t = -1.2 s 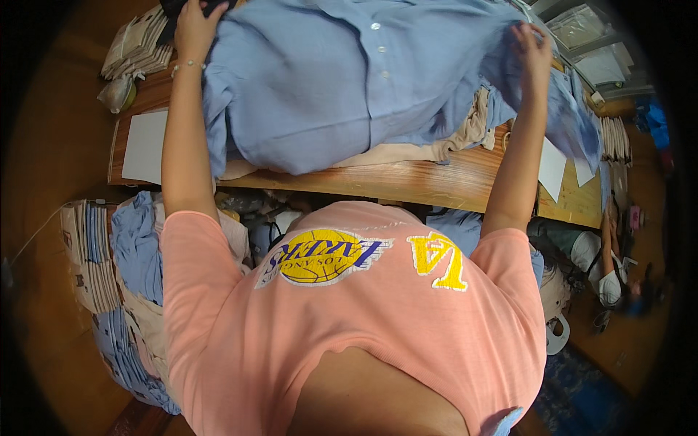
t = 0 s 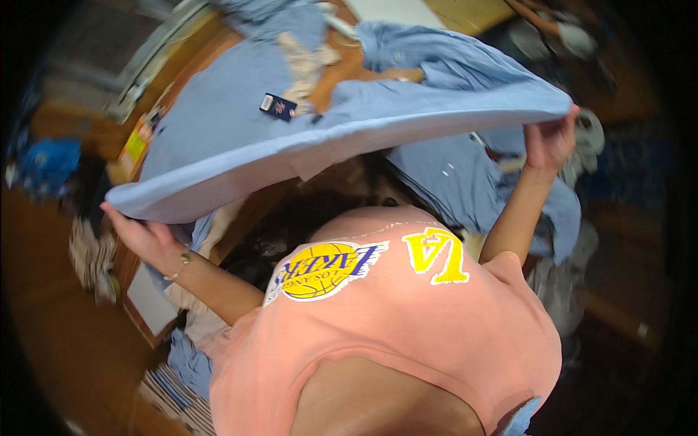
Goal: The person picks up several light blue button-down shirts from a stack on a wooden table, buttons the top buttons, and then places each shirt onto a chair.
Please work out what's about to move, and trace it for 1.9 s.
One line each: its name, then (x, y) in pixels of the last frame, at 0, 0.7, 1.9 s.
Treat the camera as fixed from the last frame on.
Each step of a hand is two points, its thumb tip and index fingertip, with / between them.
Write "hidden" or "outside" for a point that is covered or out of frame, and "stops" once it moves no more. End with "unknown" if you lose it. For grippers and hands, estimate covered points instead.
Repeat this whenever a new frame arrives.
light blue button-down shirt: (344, 122) (516, 165) (465, 128)
left hand: (109, 203)/(124, 183) (414, 93)/(408, 106) (202, 226)/(195, 221)
right hand: (576, 118)/(564, 100) (555, 221)/(551, 220) (264, 122)/(255, 121)

